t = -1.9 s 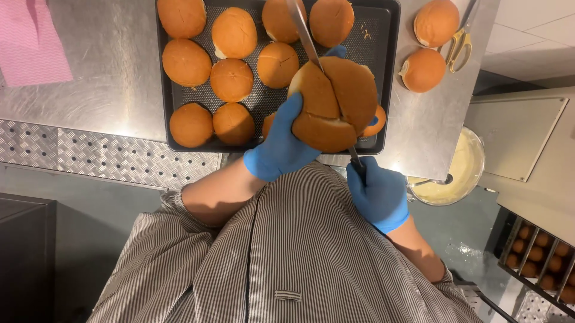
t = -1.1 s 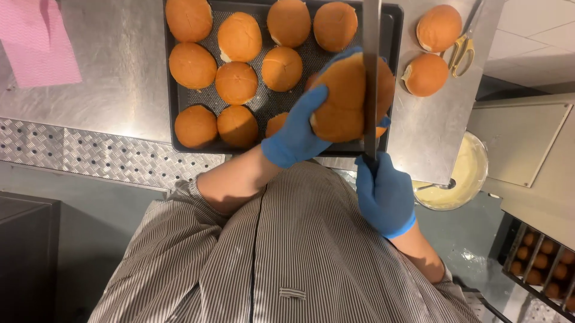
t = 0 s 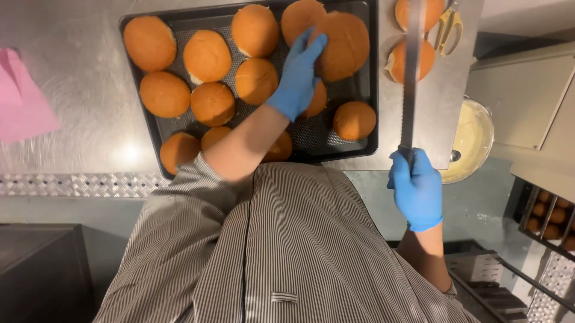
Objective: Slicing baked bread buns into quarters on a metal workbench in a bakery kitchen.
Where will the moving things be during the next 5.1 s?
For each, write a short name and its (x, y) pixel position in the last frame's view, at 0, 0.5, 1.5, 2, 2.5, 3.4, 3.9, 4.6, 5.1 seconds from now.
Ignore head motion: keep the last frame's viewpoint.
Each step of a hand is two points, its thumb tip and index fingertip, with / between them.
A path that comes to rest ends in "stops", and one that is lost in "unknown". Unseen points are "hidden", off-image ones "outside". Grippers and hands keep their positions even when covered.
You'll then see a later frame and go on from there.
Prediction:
long serrated bread knife: (411, 79) (419, 79) (327, 120) (316, 125) (311, 131) (320, 126) (308, 139) (315, 127) (332, 129)
round golden bread bun: (340, 46) (361, 29) (352, 48) stops
round golden bread bun: (354, 120) (354, 120) (300, 139) (316, 149) (320, 147) (303, 141) (287, 130) (315, 143) (305, 128)
left hand: (321, 39)/(315, 28) (358, 34)/(339, 1) (262, 139)/(304, 105) (288, 165)/(315, 117) (293, 153)/(316, 136) (253, 127)/(309, 112) (247, 126)/(295, 109) (256, 128)/(316, 119) (261, 113)/(310, 97)
right hand: (396, 157)/(393, 156) (382, 124)/(382, 121) (351, 190)/(352, 183) (345, 199)/(352, 198) (346, 202)/(352, 199) (358, 205)/(363, 200) (357, 211)/(364, 212) (348, 195)/(356, 193) (359, 203)/(362, 195)

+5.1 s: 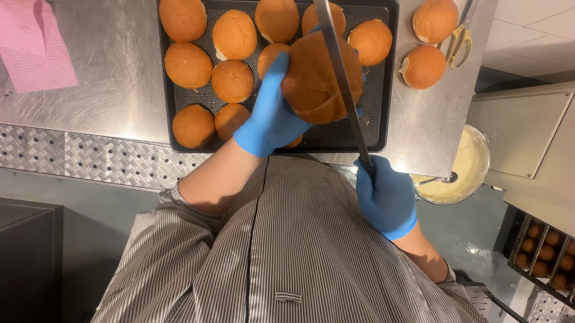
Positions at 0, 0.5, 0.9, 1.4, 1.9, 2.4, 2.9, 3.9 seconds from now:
long serrated bread knife: (345, 92) (342, 96) (348, 91) (394, 106) (484, 61) (491, 54) (497, 63) (322, 47)
round golden bread bun: (322, 78) (334, 84) (349, 88) (357, 54) (365, 85) (381, 56) stops
round golden bread bun: (423, 66) (423, 66) (423, 66) (423, 66) (423, 66) (427, 55) (428, 66) (325, 49)
left hand: (282, 54)/(330, 51) (299, 68)/(337, 53) (316, 68)/(357, 51) (339, 42)/(344, 33) (374, 86)/(367, 61) (367, 82)/(382, 48) (389, 99)/(390, 72) (282, 43)/(327, 13)
right hand: (362, 169)/(365, 162) (358, 179)/(361, 175) (358, 174)/(361, 173) (395, 164)/(399, 162) (440, 73)/(438, 81) (438, 56)/(447, 68) (440, 64)/(441, 78) (356, 130)/(362, 116)

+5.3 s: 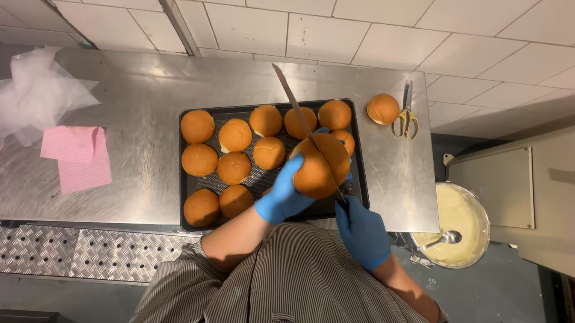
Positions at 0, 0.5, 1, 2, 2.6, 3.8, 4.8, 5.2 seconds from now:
long serrated bread knife: (312, 139) (308, 138) (318, 135) (314, 164) (336, 146) (328, 147) (398, 80) (441, 77)
round golden bread bun: (320, 165) (321, 165) (308, 154) (305, 158) (292, 152) (326, 145) (344, 167) (344, 168)
round golden bread bun: (383, 109) (383, 109) (383, 109) (383, 109) (383, 109) (383, 109) (387, 99) (399, 102)
left hand: (299, 157)/(327, 137) (295, 159)/(322, 136) (276, 141)/(309, 137) (276, 145)/(311, 136) (260, 145)/(296, 132) (298, 140)/(325, 132) (343, 184)/(339, 156) (293, 204)/(292, 193)
right hand: (339, 208)/(343, 200) (340, 210)/(340, 206) (353, 218)/(355, 207) (347, 232)/(350, 228) (364, 224)/(362, 212) (343, 210)/(349, 208) (379, 103)/(402, 91) (401, 102)/(416, 98)

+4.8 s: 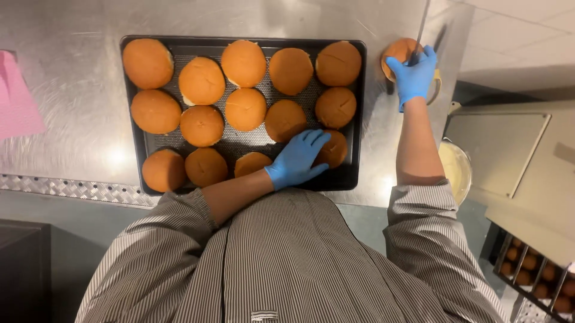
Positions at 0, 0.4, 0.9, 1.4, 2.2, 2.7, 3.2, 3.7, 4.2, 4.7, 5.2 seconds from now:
long serrated bread knife: (422, 27) (479, 34) (347, 143) (281, 131) (293, 135) (280, 135) (278, 161) (293, 142) (284, 148) (288, 136) (286, 152)
round golden bread bun: (401, 58) (416, 66) (299, 158) (248, 136) (287, 170) (271, 170) (270, 165) (270, 159) (263, 167) (285, 186) (263, 164)
round golden bread bun: (252, 166) (261, 170) (220, 175) (220, 175) (220, 175) (220, 175) (220, 175) (220, 175) (220, 175) (220, 175) hidden
left hand: (325, 167)/(326, 134) (268, 181)/(267, 168) (303, 189)/(291, 105) (210, 120)/(259, 101) (268, 161)/(296, 147) (244, 154)/(287, 139) (222, 130)/(278, 122) (231, 133)/(281, 120) (230, 149)/(275, 129) (254, 160)/(295, 137) (216, 135)/(274, 130)
right hand: (390, 58)/(422, 44) (417, 61)/(437, 57) (323, 151)/(329, 141) (310, 205)/(314, 197) (316, 212)/(322, 210) (313, 212)/(321, 211) (318, 220)/(324, 214) (322, 223)/(327, 217) (324, 228)/(330, 226) (318, 217)/(323, 213) (329, 218)/(337, 215)

